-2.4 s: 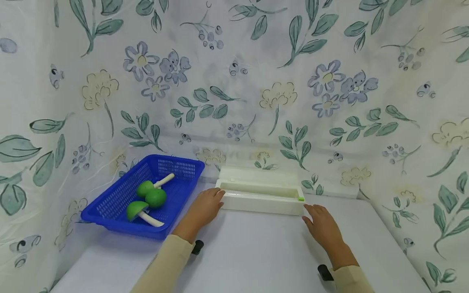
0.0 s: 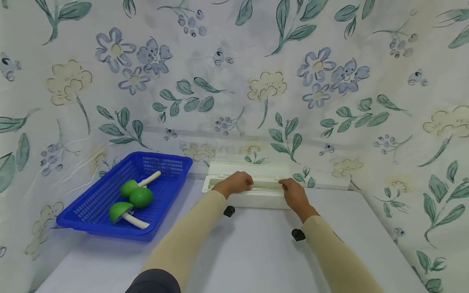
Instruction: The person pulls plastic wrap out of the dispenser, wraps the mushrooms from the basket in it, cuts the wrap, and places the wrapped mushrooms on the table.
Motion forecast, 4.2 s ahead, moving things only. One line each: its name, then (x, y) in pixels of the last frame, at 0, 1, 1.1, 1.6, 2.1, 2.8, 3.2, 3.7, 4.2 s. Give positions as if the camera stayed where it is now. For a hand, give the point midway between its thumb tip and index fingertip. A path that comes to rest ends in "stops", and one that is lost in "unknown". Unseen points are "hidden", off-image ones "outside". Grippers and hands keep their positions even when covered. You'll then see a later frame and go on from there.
clear plastic wrap sheet: (264, 184) (258, 182) (258, 183) (258, 182) (257, 181) (256, 179) stops
left hand: (240, 185) (220, 187) (220, 188) (221, 183) (221, 186) (215, 180) (219, 183) (219, 181) (215, 177)
right hand: (269, 184) (269, 180) (269, 181) (271, 179) (272, 176) stops

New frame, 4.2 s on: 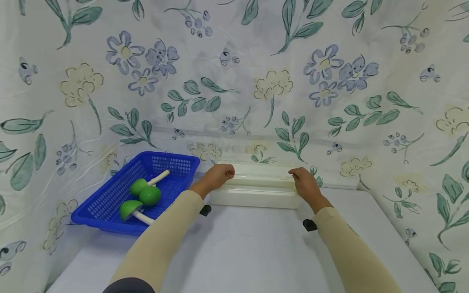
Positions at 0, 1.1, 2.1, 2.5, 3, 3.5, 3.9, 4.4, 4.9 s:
clear plastic wrap sheet: (262, 177) (258, 172) (259, 163) (260, 158) (259, 154) (260, 152) (261, 154) (262, 158) (260, 169)
left hand: (222, 176) (211, 169) (210, 151) (208, 143) (207, 136) (205, 132) (203, 134) (200, 139) (190, 156)
right hand: (279, 173) (281, 170) (288, 154) (291, 146) (295, 136) (299, 131) (303, 137) (307, 145) (306, 172)

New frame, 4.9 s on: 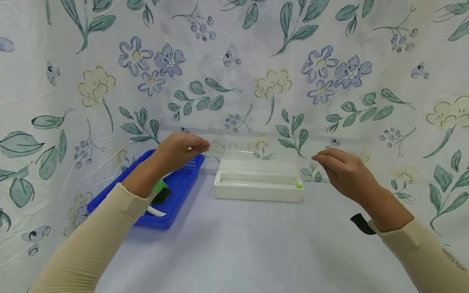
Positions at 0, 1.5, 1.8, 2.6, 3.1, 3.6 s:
clear plastic wrap sheet: (261, 162) (258, 227) (259, 229) stops
left hand: (197, 150) (202, 261) (201, 264) (201, 272) (197, 245) (165, 189)
right hand: (302, 161) (288, 274) (289, 276) (287, 276) (293, 234) (290, 193)

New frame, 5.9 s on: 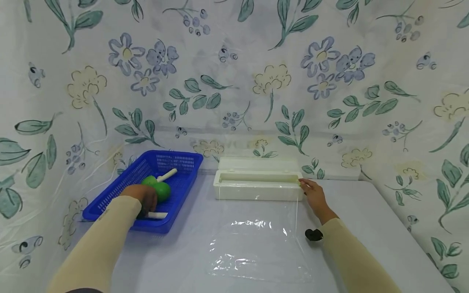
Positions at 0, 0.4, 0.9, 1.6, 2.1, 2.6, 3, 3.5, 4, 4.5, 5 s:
green-capped toy mushroom with white stem: (149, 214) (152, 206) (157, 191) (172, 181) (200, 188) (222, 202) (240, 220) (256, 237) (261, 242) (262, 246) (255, 243)
left hand: (138, 211) (145, 206) (153, 190) (168, 180) (194, 189) (214, 201) (231, 221) (244, 237) (248, 242) (251, 243) (248, 230)

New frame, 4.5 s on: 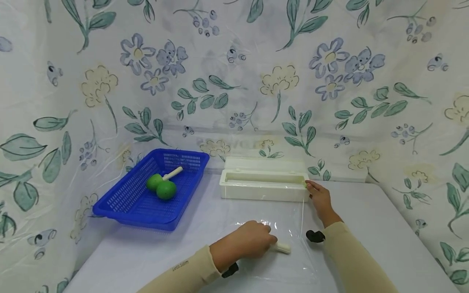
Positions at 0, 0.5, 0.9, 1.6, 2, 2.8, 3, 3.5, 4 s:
clear plastic wrap sheet: (266, 230) (266, 230) (266, 230) (266, 230) (263, 233) (264, 229) (264, 224) (266, 219) (266, 217)
green-capped toy mushroom with white stem: (268, 245) (261, 242) (261, 242) (261, 242) (261, 242) (261, 242) (261, 242) (262, 233) (262, 230)
left hand: (257, 243) (254, 229) (230, 238) (206, 271) (205, 268) (204, 257) (207, 246) (214, 221) (220, 223)
right hand: (294, 182) (298, 184) (297, 207) (295, 282) (297, 279) (298, 266) (298, 256) (294, 227) (289, 230)

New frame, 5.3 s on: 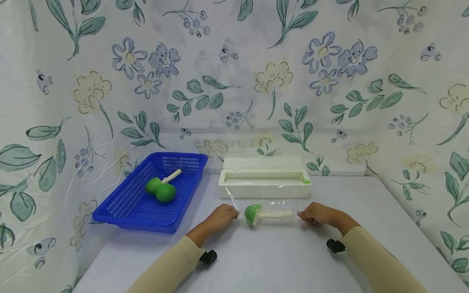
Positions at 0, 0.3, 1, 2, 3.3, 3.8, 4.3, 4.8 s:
clear plastic wrap sheet: (267, 208) (267, 202) (267, 201) (267, 201) (276, 202) stops
green-capped toy mushroom with white stem: (264, 215) (265, 206) (265, 204) (266, 203) (268, 199) stops
left hand: (225, 213) (227, 206) (226, 202) (225, 203) (236, 177) (274, 181) (293, 181) (293, 181)
right hand: (288, 217) (285, 211) (281, 206) (283, 208) (296, 183) (287, 183) stops

